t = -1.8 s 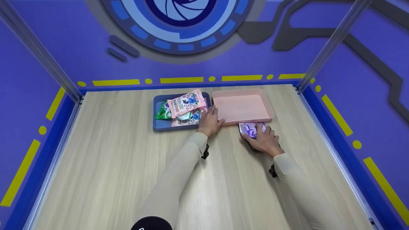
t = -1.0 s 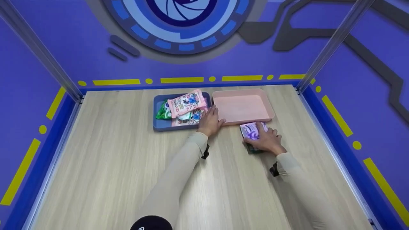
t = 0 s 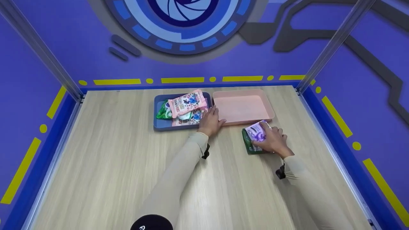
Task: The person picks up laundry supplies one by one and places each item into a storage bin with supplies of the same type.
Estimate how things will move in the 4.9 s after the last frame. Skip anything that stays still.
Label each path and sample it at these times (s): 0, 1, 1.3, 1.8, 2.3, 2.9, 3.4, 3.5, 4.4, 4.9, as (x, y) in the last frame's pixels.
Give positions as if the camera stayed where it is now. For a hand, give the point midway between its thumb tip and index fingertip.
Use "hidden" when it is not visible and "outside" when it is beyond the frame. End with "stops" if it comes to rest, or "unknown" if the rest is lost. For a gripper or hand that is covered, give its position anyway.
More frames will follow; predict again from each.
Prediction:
purple laundry pod packet: (259, 131) (261, 130) (261, 129) (261, 127) (262, 124) (262, 118) (261, 114) (261, 113) (259, 109) (258, 106)
right hand: (258, 134) (261, 134) (260, 132) (260, 131) (261, 128) (260, 123) (260, 118) (259, 117) (258, 113) (257, 110)

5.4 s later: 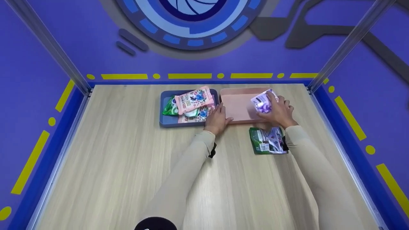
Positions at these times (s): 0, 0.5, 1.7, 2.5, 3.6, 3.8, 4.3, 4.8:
purple laundry pod packet: (265, 102) (262, 101) (258, 100) (256, 105) stops
right hand: (264, 104) (264, 104) (260, 103) (255, 108) (256, 109) (257, 109) (257, 108) (260, 113)

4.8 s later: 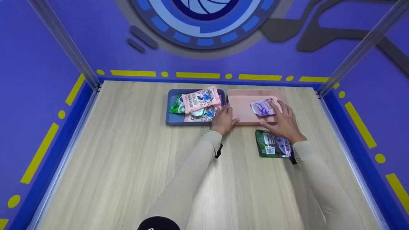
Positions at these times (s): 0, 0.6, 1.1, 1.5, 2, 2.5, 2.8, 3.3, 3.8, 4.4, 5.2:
right hand: (267, 115) (270, 128) (269, 138) (269, 143) (268, 147) (269, 147) (269, 147) (269, 148) (269, 148) (269, 147) (270, 142)

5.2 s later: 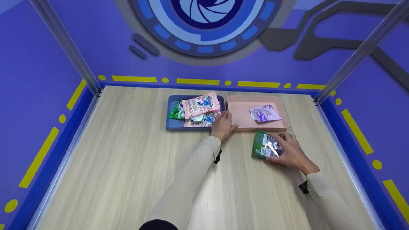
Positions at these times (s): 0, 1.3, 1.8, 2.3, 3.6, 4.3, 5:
green laundry pod packet: (270, 146) (265, 125) (258, 116) (254, 113) (248, 111) stops
right hand: (269, 148) (264, 129) (258, 119) (254, 116) (246, 111) (243, 112) (243, 115)

